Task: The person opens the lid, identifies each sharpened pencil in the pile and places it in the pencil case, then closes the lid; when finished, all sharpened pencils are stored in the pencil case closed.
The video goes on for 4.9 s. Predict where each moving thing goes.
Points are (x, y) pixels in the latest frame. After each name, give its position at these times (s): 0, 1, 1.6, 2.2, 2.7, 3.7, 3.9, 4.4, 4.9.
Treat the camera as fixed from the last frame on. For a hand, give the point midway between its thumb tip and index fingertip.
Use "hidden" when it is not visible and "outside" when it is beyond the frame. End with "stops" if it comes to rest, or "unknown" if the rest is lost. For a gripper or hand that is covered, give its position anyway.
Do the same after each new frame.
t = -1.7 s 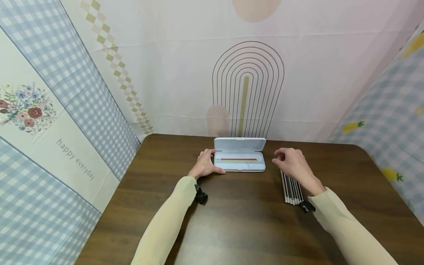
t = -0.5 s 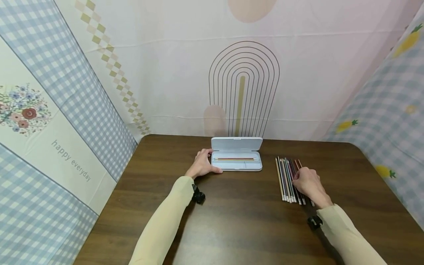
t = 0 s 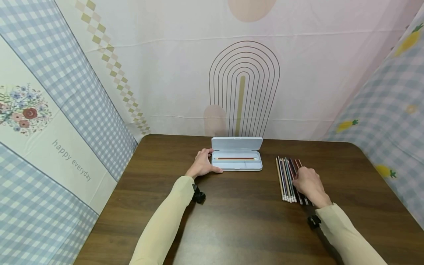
red pencil: (293, 172) (292, 170) (271, 161) (247, 157) (236, 156) stops
right hand: (299, 184) (296, 180) (281, 169) (258, 161) (245, 157) (240, 156) (241, 156) (241, 155) (245, 156)

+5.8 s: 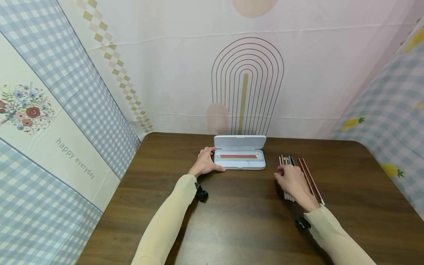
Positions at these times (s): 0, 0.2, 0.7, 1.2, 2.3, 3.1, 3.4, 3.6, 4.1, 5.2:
dark navy pencil: (292, 171) (292, 171) (292, 171) (293, 172) (293, 170) (266, 161) (256, 160) (251, 158) (243, 154) (237, 153)
right hand: (278, 172) (286, 180) (296, 186) (300, 189) (299, 188) (282, 173) (272, 168) (266, 165) (257, 157) (249, 153)

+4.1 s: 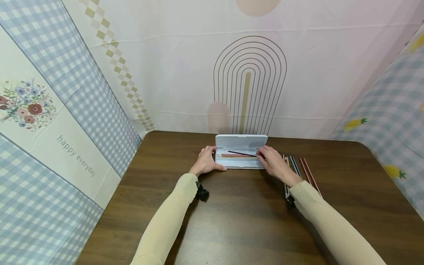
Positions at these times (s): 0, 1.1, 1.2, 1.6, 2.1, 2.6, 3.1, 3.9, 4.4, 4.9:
right hand: (259, 156) (251, 153) (250, 153) (251, 152) (251, 152) (254, 154) (270, 162) (292, 184) stops

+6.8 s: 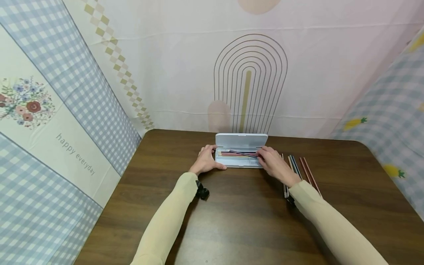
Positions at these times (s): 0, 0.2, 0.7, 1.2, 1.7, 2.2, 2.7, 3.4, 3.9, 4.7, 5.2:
pale yellow pencil: (285, 189) (285, 189) (285, 189) (285, 189) (285, 189) (285, 189) (285, 189) (285, 189) (285, 189) (281, 173) (281, 173)
right hand: (259, 157) (255, 156) (252, 154) (250, 154) (249, 154) (249, 154) (250, 154) (259, 154) (271, 163) (282, 177) (284, 179)

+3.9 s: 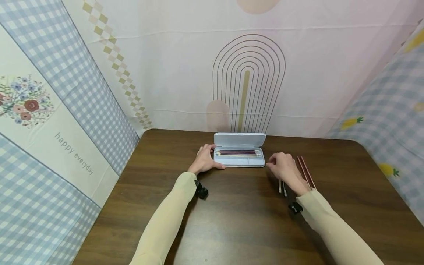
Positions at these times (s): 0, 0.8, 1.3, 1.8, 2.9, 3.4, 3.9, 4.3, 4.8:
pale yellow pencil: (280, 184) (279, 171) (279, 171) (277, 170) (274, 161) (259, 160) (244, 157) (240, 154) (238, 153)
right hand: (270, 163) (280, 177) (282, 178) (282, 178) (282, 175) (272, 166) (258, 158) (255, 155) (251, 152)

